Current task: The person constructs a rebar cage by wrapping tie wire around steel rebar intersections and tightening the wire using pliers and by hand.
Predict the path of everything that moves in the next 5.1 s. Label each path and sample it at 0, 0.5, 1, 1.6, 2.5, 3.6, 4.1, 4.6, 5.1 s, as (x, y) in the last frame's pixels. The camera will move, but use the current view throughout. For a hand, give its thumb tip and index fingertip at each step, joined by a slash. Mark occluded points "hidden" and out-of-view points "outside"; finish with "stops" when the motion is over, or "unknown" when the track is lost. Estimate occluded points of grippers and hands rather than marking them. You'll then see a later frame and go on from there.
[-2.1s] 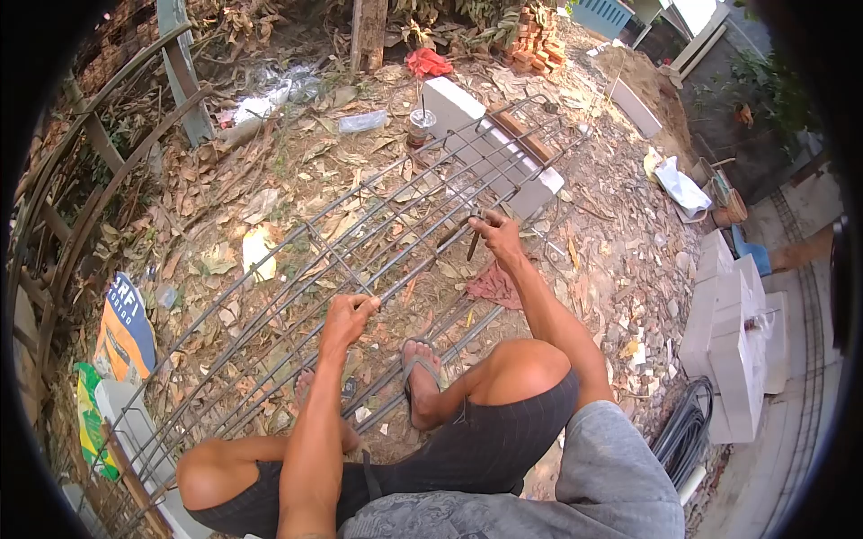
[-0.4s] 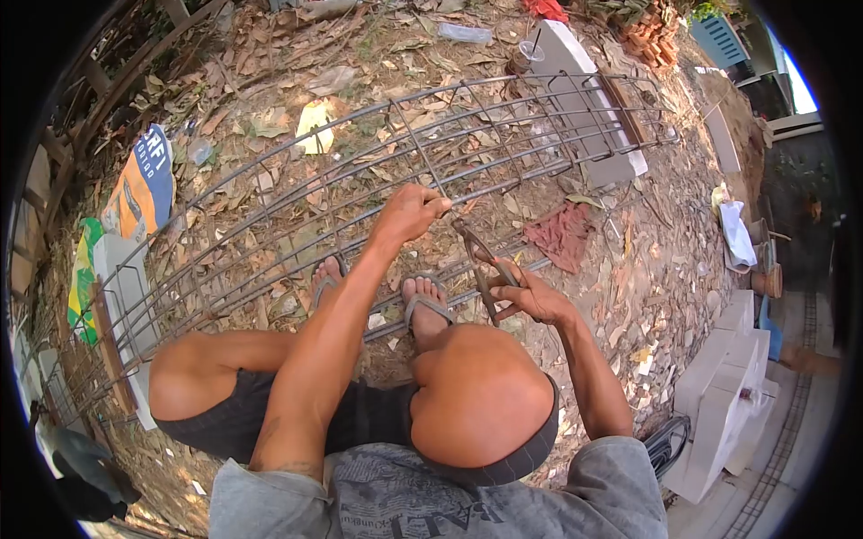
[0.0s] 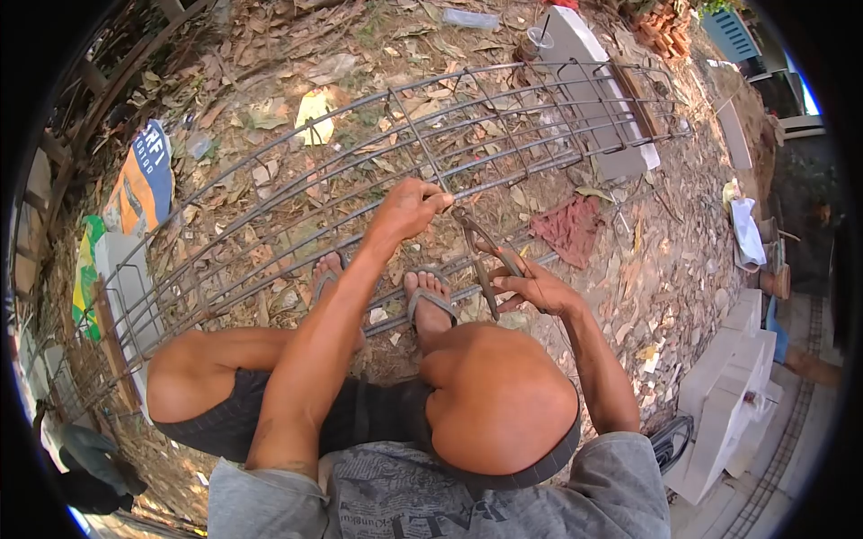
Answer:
rusty steel pliers: (483, 251) (485, 249) (487, 242) (489, 252) (480, 253) (473, 257) (459, 261) (470, 261) (477, 280)
thin tie wire: (452, 203) (451, 203) (451, 202) (452, 202) (448, 200) (463, 216) (459, 220) (453, 222) (457, 260)
left hand: (453, 199)/(440, 209) (453, 200)/(440, 206) (452, 200)/(442, 204) (453, 200)/(445, 202) (449, 199)/(421, 201) (479, 206)/(482, 226) (482, 203)/(479, 223) (472, 220)/(472, 236) (461, 259)/(457, 258)
right hand: (498, 284)/(486, 249) (491, 287)/(490, 252) (498, 275)/(509, 257) (499, 286)/(480, 269) (510, 258)/(493, 284) (486, 298)/(483, 287) (473, 296)/(470, 288) (475, 286)/(469, 279) (484, 291)/(478, 284)

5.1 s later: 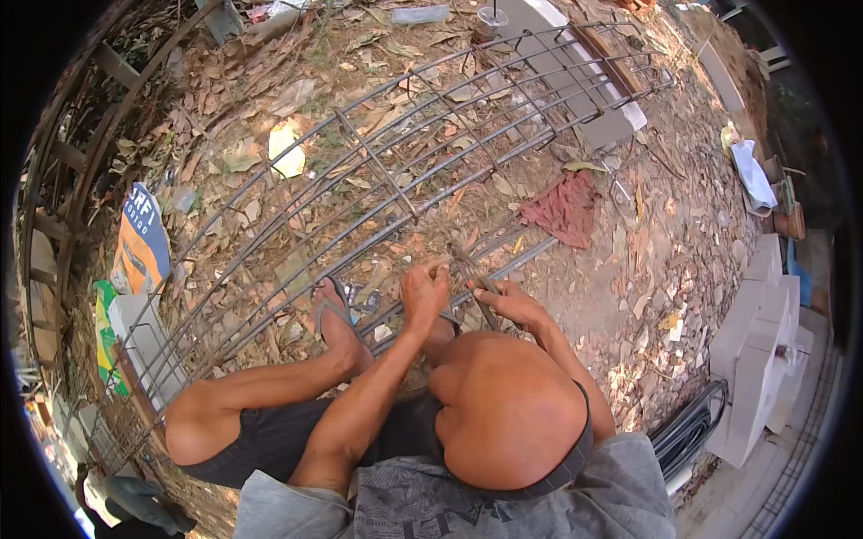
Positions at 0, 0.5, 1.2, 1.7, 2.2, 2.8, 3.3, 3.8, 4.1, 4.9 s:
rusty steel pliers: (473, 280) (469, 288) (509, 237) (501, 249) stops
thin tie wire: (444, 267) (448, 278) (428, 276) (446, 289) (445, 278) (485, 261) (631, 161) (322, 264) (316, 266) (327, 260)
left hand: (447, 266)/(444, 264) (448, 274)/(445, 276) (424, 263)/(423, 263) (410, 262)/(411, 264) (399, 240)/(400, 246) (476, 288)/(465, 292) (250, 121)/(244, 121) (267, 157)/(267, 158) (275, 154)/(281, 156) (280, 154)/(283, 158)
right hand: (475, 295)/(470, 287) (472, 301)/(461, 293) (528, 230)/(539, 226) (482, 286)/(466, 295) (471, 296)/(468, 277) (500, 256)/(488, 256) (626, 157)/(618, 151) (321, 285)/(328, 260) (322, 287)/(322, 266) (336, 277)/(333, 257)

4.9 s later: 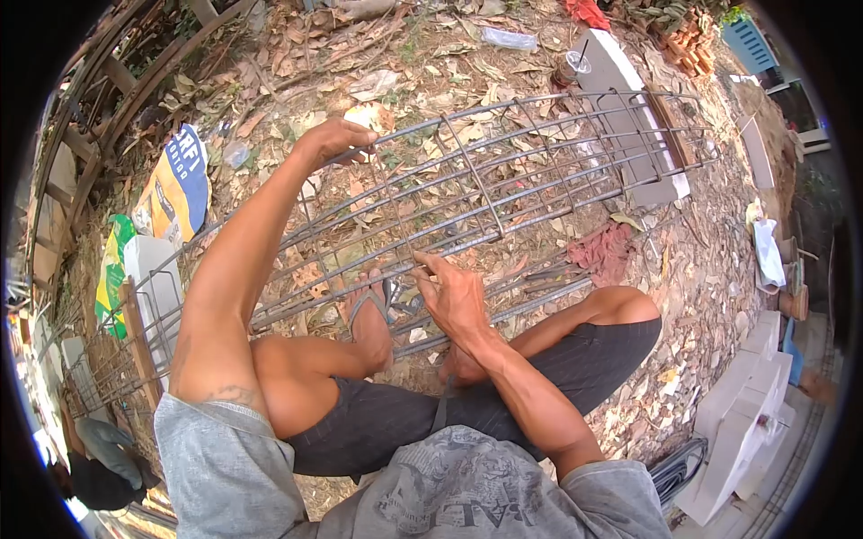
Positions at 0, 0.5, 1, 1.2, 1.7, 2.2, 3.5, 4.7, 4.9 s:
thin tie wire: (414, 256) (415, 256) (414, 255) (445, 227) (396, 82) (378, 131) (376, 145) (357, 146) (367, 148)
rectangular steel stirrup: (392, 199) (394, 197) (392, 202) (395, 205) (405, 205) (402, 201) (391, 197) (366, 186) (366, 186)
right hand: (419, 275)/(420, 254) (421, 277)/(420, 255) (420, 279)/(420, 254) (454, 243)/(456, 224) (416, 73)/(413, 75) (381, 112)/(381, 123) (386, 148)/(383, 133) (358, 145)/(364, 145) (368, 166)/(369, 156)

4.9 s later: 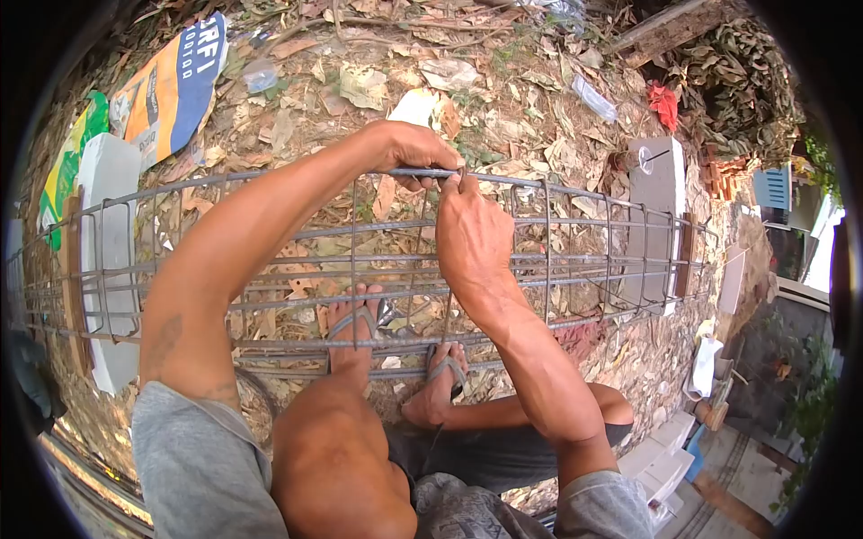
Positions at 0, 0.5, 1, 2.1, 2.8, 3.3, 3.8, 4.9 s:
thin tie wire: (456, 175) (459, 190) (449, 202) (451, 156) (455, 140) (447, 138) (467, 161) (465, 172)
left hand: (466, 168)/(456, 176) (449, 182)/(457, 169) (453, 182)/(458, 165) (447, 180)/(448, 170) (469, 166)/(470, 157) (449, 176)/(449, 179) (449, 178)/(459, 167) (453, 181)/(459, 166)
right hand: (454, 204)/(458, 189) (444, 218)/(446, 216) (435, 248)/(431, 247) (447, 100)/(427, 120) (447, 158)/(446, 154) (446, 133)/(462, 132) (471, 108)/(470, 123) (487, 175)/(490, 170)

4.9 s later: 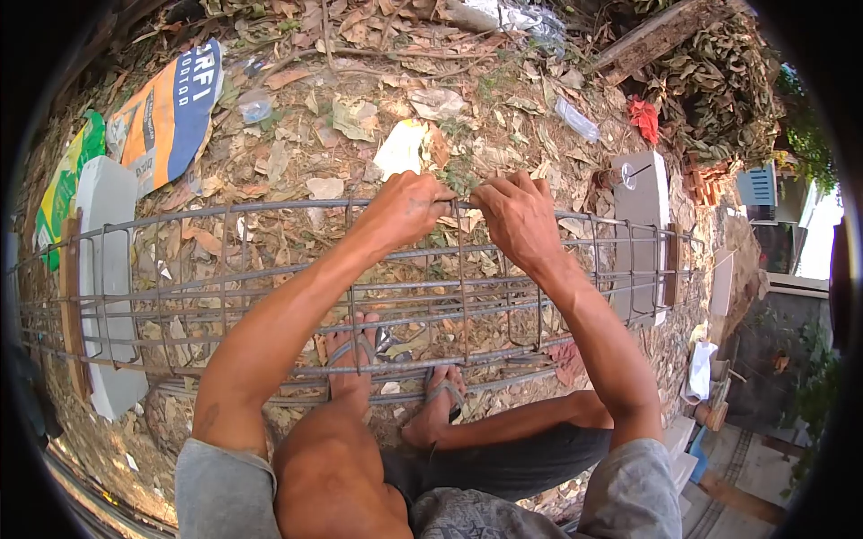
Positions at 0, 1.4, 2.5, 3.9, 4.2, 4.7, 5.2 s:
rusty steel pliers: hidden (508, 364) (520, 175) (505, 183) (506, 194) (505, 185) (506, 194)
right hand: (480, 204)/(482, 198) (530, 354)/(524, 364) (593, 169)/(539, 136) (539, 189)/(562, 185) (561, 225)/(564, 205) (544, 194)/(564, 187) (562, 224)/(556, 194)

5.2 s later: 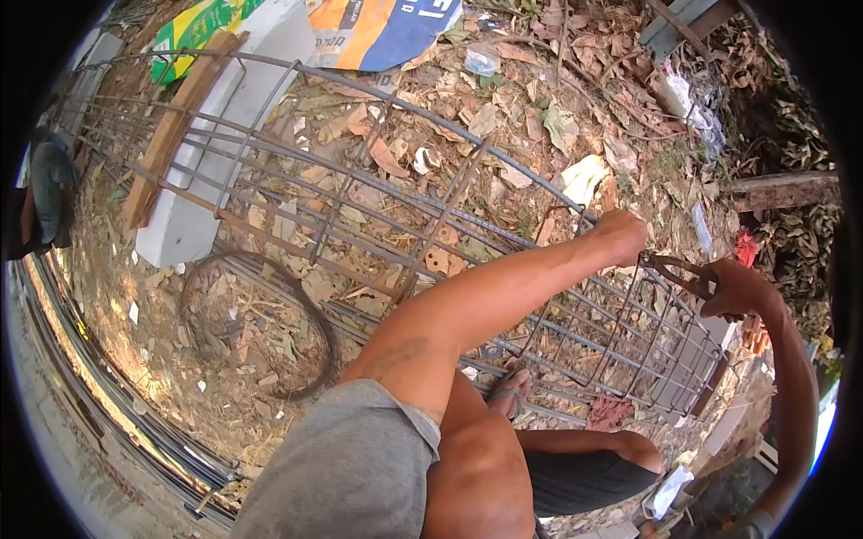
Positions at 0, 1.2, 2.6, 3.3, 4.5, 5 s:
rusty steel pliers: (681, 275) (688, 273) (680, 261) (684, 277) (684, 354) (700, 472)
thin tie wire: (642, 257) (641, 256) (640, 254) (642, 256) (693, 344) (781, 236)
left hand: (621, 250)/(624, 251) (626, 259)/(629, 247) (627, 257)/(629, 244) (628, 259)/(633, 253) (698, 342)/(703, 337) (785, 246)/(773, 228)
right hand: (707, 317)/(708, 294) (708, 312)/(711, 302) (703, 274)/(714, 247) (707, 327)/(702, 306) (685, 383)/(680, 375) (690, 470)/(697, 450)

